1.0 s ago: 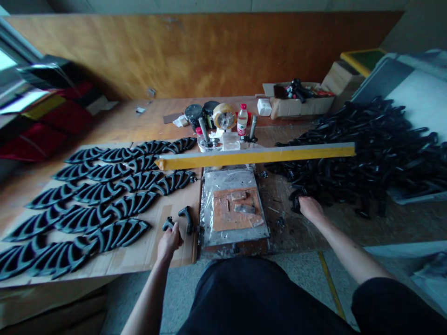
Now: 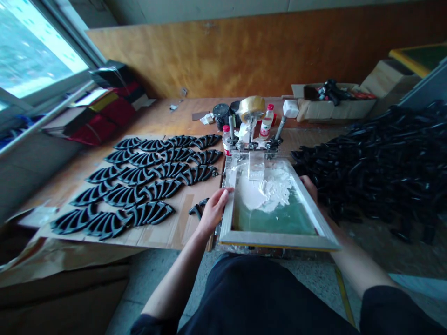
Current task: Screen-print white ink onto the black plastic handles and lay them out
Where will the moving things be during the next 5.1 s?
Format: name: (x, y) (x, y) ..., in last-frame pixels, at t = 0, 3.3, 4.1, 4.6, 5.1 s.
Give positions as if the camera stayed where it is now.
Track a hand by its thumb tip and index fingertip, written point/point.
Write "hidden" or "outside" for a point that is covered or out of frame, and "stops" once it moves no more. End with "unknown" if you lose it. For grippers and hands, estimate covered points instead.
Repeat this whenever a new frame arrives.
aluminium screen-printing frame: (271, 203) (270, 201) (263, 200) (265, 201) (300, 160)
small ink squeegee: (256, 167) (256, 167) (260, 202) (257, 172) (259, 141)
left hand: (227, 191)/(232, 190) (229, 194)/(233, 191) (234, 207)/(231, 199) (233, 202)/(231, 194) (221, 164)/(232, 164)

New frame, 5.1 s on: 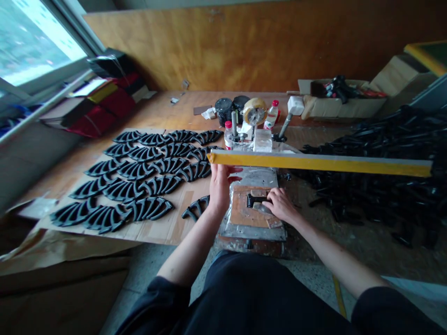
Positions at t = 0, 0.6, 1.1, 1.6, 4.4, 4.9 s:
aluminium screen-printing frame: (307, 162) (302, 156) (302, 156) (271, 203) (301, 159) (309, 155)
black plastic handle: (257, 200) (178, 225) (181, 223) (186, 218) stops
black plastic handle: hidden hidden (264, 201) hidden (179, 223) (178, 225)
black plastic handle: hidden hidden hidden hidden (305, 187) (255, 202)
left hand: (223, 163)/(234, 164) (188, 216)/(194, 224) (207, 185)/(210, 192) (225, 189)/(234, 189) (188, 216)/(189, 233) (216, 153)/(231, 149)
right hand: (266, 199)/(270, 197) (316, 203)/(307, 198) (271, 199)/(264, 196) unknown

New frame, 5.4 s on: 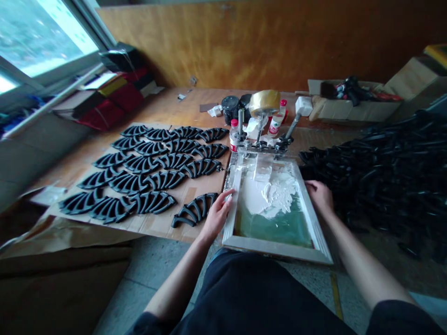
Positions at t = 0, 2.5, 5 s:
aluminium screen-printing frame: (270, 205) (282, 151) (279, 199)
black plastic handle: (205, 204) (200, 202) (207, 184)
black plastic handle: (212, 199) (209, 198) (214, 183)
black plastic handle: (197, 208) (194, 207) (199, 186)
black plastic handle: (190, 213) (187, 212) (193, 186)
black plastic handle: (182, 220) (178, 218) (187, 188)
black plastic handle: hidden (171, 225) (181, 189)
left hand: (232, 198)/(234, 192) (182, 219)/(189, 222) (230, 183)/(237, 186)

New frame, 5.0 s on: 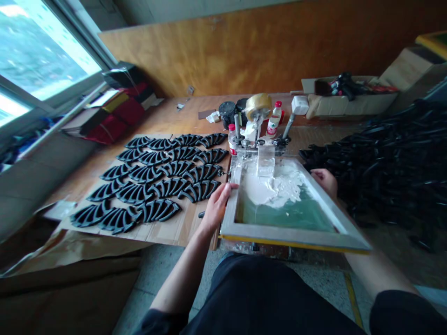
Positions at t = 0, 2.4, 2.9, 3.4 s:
aluminium screen-printing frame: (281, 199) (270, 166) (270, 166) (274, 203)
black plastic handle: hidden (353, 216) (263, 204) hidden

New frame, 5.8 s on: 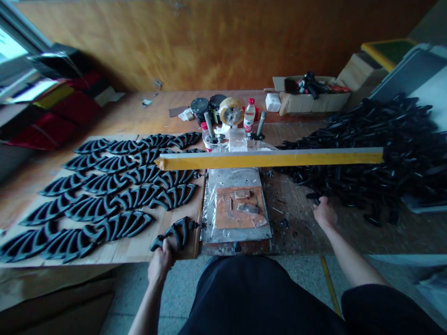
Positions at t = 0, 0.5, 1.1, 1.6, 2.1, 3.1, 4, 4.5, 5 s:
aluminium screen-printing frame: (265, 158) (265, 158) (247, 202) (246, 199) (247, 199) (281, 168) (280, 155) (280, 155) (251, 203)
small ink squeegee: (237, 140) (237, 140) (237, 140) (238, 191) (236, 216) (230, 143) stops
black plastic handle: (315, 197) (238, 205) hidden hidden hidden (234, 206) (156, 248) (149, 246) (149, 246)
black plastic handle: hidden hidden hidden hidden hidden hidden (302, 177) (239, 203) hidden
left hand: (169, 239)/(173, 249) (183, 178)/(193, 183) (215, 212)/(212, 202) (217, 212)/(215, 205) (217, 212)/(216, 206) (184, 166)/(203, 164) (166, 241)/(173, 250) (184, 191)/(190, 195) (205, 202)/(212, 198)
right hand: (315, 202)/(320, 198) (247, 204)/(238, 202) (264, 170)/(266, 159) (247, 191)/(240, 188) (251, 213)/(242, 215) (270, 172)/(271, 174) (303, 178)/(302, 177) (239, 204)/(242, 204) (282, 169)/(278, 168)

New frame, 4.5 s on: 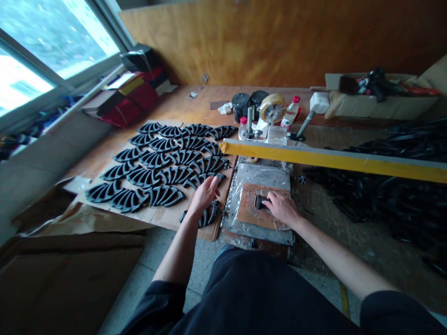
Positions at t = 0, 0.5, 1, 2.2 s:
aluminium screen-printing frame: (321, 159) (277, 204) (273, 202) (320, 162)
small ink squeegee: (277, 135) (277, 135) (262, 200) (272, 139)
left hand: (217, 178)/(220, 183) (236, 192)/(241, 190) (240, 204)/(239, 194) (230, 153)/(242, 151)
right hand: (264, 203)/(267, 203) (320, 177)/(315, 175) (271, 203)/(266, 204) (289, 189)/(293, 190)

